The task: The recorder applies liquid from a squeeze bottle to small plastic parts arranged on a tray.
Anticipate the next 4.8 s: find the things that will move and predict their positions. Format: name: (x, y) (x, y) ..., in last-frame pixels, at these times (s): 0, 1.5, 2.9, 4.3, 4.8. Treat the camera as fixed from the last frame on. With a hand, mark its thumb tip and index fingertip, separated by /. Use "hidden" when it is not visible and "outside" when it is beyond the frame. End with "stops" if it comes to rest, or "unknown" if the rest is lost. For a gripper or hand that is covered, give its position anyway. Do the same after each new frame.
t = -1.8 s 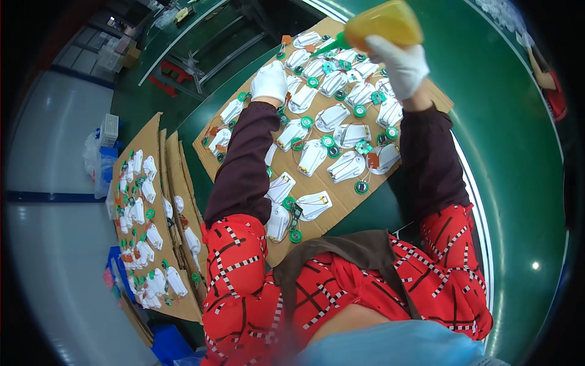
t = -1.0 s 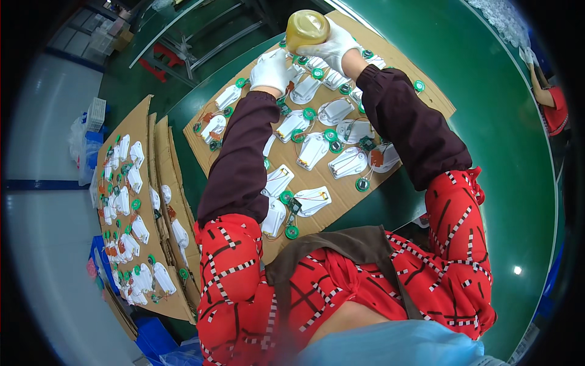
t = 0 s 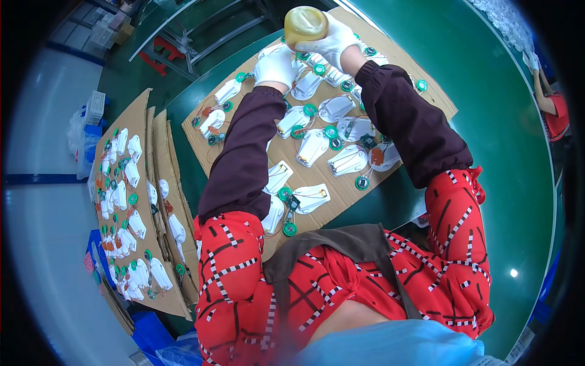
yellow squeeze bottle with green nozzle: (304, 27) (397, 2) (287, 16) (284, 19) (296, 16)
left hand: (299, 65)/(289, 55) (291, 66)/(283, 58) (275, 45)/(268, 44) (278, 49)/(273, 49) (277, 50)/(274, 49)
right hand: (293, 48)/(303, 19) outside (277, 36)/(290, 11) (272, 39)/(288, 14) (281, 35)/(297, 12)

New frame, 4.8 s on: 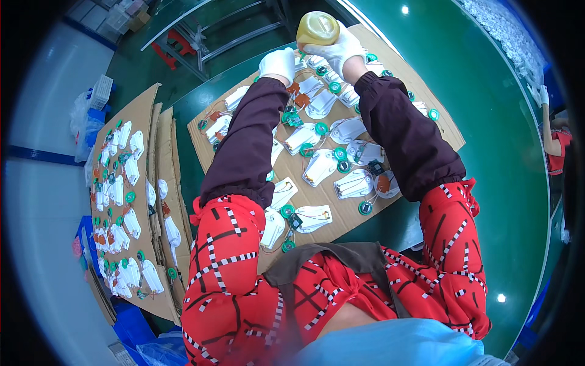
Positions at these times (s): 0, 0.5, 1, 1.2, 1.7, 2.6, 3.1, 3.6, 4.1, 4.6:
yellow squeeze bottle with green nozzle: (316, 30) (321, 31) (318, 30) (318, 31) (323, 32) (471, 51) (499, 70) (507, 76) (515, 88) (519, 99)
left hand: (292, 62)/(288, 60) (289, 62)/(287, 60) (289, 63)/(287, 61) (289, 63)/(287, 61) (288, 63)/(286, 60) (295, 63)/(278, 66) (288, 66)/(273, 64) (281, 64)/(268, 63) (300, 46)/(297, 43) (308, 56)/(305, 56)
right hand: (299, 48)/(317, 26) (306, 49)/(321, 28) (302, 47)/(320, 27) (302, 49)/(321, 28) (308, 49)/(322, 28) (466, 51)/(468, 40) (496, 70)/(498, 57) (507, 77)/(506, 65) (515, 82)/(517, 72) (515, 74)/(514, 65)

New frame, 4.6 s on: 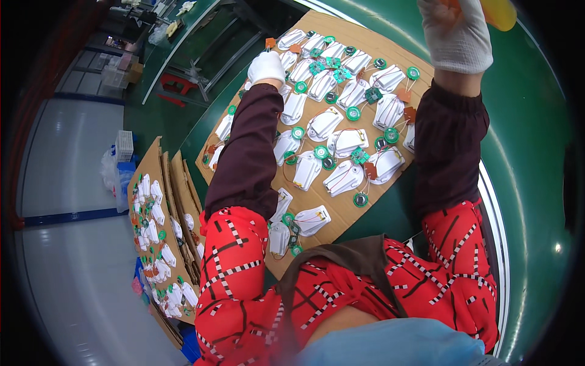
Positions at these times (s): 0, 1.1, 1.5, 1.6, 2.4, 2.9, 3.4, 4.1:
yellow squeeze bottle with green nozzle: (484, 9) (315, 12) (287, 22) (283, 25) (275, 32) (280, 32) (290, 29) (289, 31)
right hand: outside (311, 4)/outside (279, 40)/(283, 14) (273, 43)/(277, 19) (265, 51)/(269, 25) (272, 52)/(276, 29) (280, 47)/(289, 28) (282, 46)/(291, 26)

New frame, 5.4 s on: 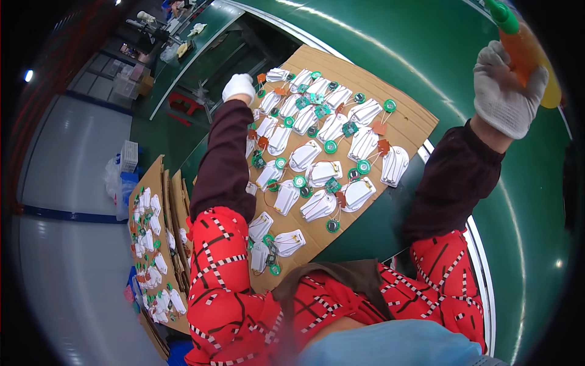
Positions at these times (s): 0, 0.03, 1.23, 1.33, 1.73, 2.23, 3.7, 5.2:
yellow squeeze bottle with green nozzle: (527, 57) (527, 55) (507, 44) (503, 41) (503, 40) (501, 37) (348, 43) (309, 73)
left hand: (249, 87)/(249, 84) (252, 83)/(252, 81) (287, 74)/(279, 72) (284, 74)/(276, 72) (288, 78)/(277, 79) (289, 73)/(281, 74) (285, 108)/(283, 98) (281, 103)/(279, 99)
right hand: (540, 80)/(523, 48) (540, 80)/(523, 48) (528, 67)/(502, 30) (526, 65)/(501, 28) (525, 65)/(497, 30) (522, 64)/(495, 26) (343, 29)/(340, 21) (294, 85)/(309, 55)

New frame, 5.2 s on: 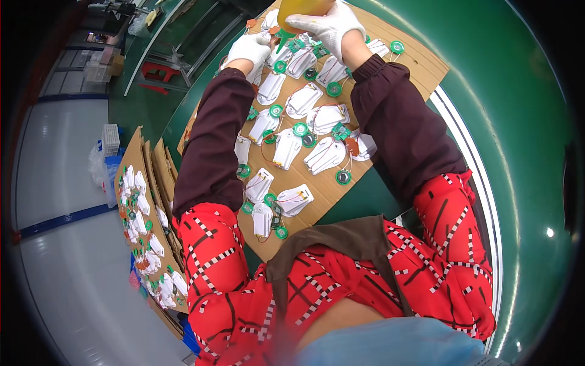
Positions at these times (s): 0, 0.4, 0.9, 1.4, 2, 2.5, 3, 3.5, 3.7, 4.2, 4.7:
yellow squeeze bottle with green nozzle: (303, 10) (301, 12) (304, 14) (297, 19) (295, 20) (294, 21) (290, 19) (295, 16) (298, 16) (298, 16) outside
left hand: (268, 48)/(265, 45) (270, 46)/(264, 46) (273, 55)/(263, 56) (270, 56)/(264, 57) (269, 56)/(264, 56) (270, 57)/(263, 57) (268, 58)/(262, 56) (267, 60)/(261, 59) (269, 60)/(262, 59) (268, 58)/(263, 59) (259, 60)/(250, 51)
right hand: (287, 22)/outside (286, 23)/outside (288, 25)/outside (280, 36)/outside (281, 37)/(285, 9) (280, 39)/(283, 7) (278, 40)/(281, 5) (281, 35)/outside (283, 32)/outside (282, 33)/outside outside

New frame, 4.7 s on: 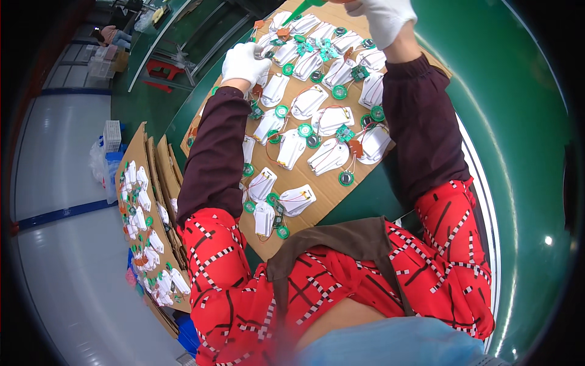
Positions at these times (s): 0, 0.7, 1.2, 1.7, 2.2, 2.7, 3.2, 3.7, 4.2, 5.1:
yellow squeeze bottle with green nozzle: (327, 2) outside (401, 28) (358, 29) (333, 35) (327, 41) (327, 43) (336, 42) stops
left hand: (266, 60)/(258, 50) (304, 69)/(295, 67) (313, 60)/(299, 57) (295, 65)/(294, 60) (292, 67)/(293, 63) (292, 67)/(291, 66) (289, 69)/(285, 65) stops
right hand: outside outside (393, 30)/(390, 22) (343, 41)/(349, 26) (317, 55)/(327, 33) (313, 58)/(319, 38) (314, 59)/(319, 35) (317, 62)/(324, 31) (319, 62)/(326, 36) (318, 64)/(328, 38)

